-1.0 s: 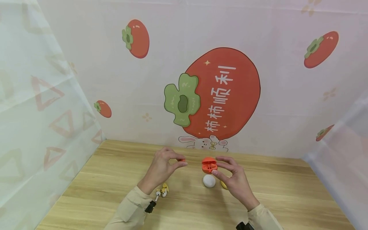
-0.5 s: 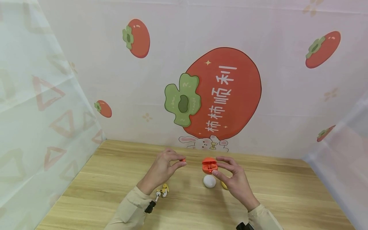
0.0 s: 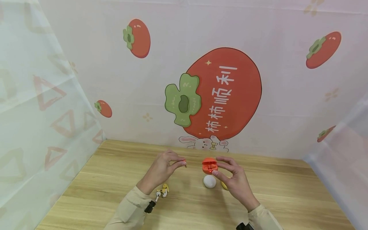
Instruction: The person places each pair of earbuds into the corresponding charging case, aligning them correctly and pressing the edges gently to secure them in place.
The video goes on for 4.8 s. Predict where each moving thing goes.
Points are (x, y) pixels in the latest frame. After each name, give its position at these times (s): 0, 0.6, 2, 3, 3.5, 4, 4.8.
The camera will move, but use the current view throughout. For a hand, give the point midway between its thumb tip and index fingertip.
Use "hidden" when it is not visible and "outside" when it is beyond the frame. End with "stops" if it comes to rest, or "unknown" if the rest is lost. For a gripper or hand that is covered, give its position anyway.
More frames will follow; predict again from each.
red earbud: (185, 165) (187, 163) (204, 162) stops
left hand: (187, 166) (188, 163) (203, 163) (203, 166) (202, 167) (199, 158) (201, 157)

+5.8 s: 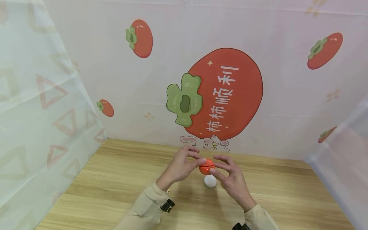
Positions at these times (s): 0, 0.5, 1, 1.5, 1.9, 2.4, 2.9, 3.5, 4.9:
red charging case: (207, 167) (208, 166) (208, 165) (207, 167) (200, 167) (193, 169) (189, 172) stops
left hand: (205, 163) (206, 161) (210, 167) (208, 169) (202, 169) (194, 171) (189, 174) (188, 176) (182, 160)
right hand: (210, 168) (211, 167) (211, 166) (209, 168) (213, 167) (215, 169) (214, 173) (212, 174) (208, 181)

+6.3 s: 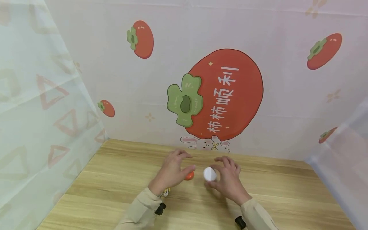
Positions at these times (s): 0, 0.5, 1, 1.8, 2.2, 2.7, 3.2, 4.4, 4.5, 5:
white charging case: (210, 174) (208, 172) (206, 170) (207, 162) stops
left hand: (194, 164) (202, 169) (203, 170) (203, 162) stops
right hand: (208, 177) (205, 175) (205, 173) (208, 168) stops

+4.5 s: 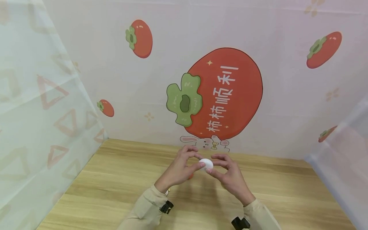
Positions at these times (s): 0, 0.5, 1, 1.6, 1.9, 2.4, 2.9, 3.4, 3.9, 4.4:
yellow earbud: hidden hidden hidden hidden (167, 185) (167, 185) (167, 185) (168, 188) (170, 185) (177, 169)
left hand: (205, 165) (205, 162) (203, 160) (201, 159) (191, 160) (176, 161) (168, 175) (168, 187) (169, 185) (177, 170)

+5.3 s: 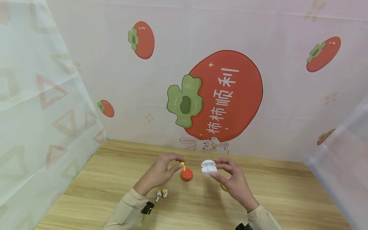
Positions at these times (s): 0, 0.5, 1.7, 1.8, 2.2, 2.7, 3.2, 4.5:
yellow earbud: (183, 165) (184, 165) (181, 160) (180, 160) (178, 162) (168, 173) (166, 181) hidden
left hand: (184, 166) (185, 165) (183, 162) (183, 163) (180, 163) (167, 176) (165, 181) (162, 200)

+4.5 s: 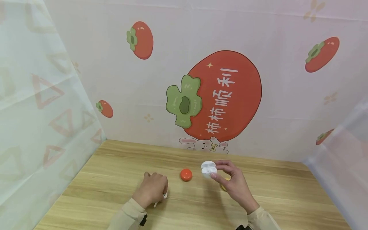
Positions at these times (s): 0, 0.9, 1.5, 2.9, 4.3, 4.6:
white earbud: (165, 195) (178, 175) (180, 172) (180, 167) (182, 162) (182, 165)
left hand: (161, 200) (179, 180) (181, 170) (183, 169) (180, 163) (181, 165)

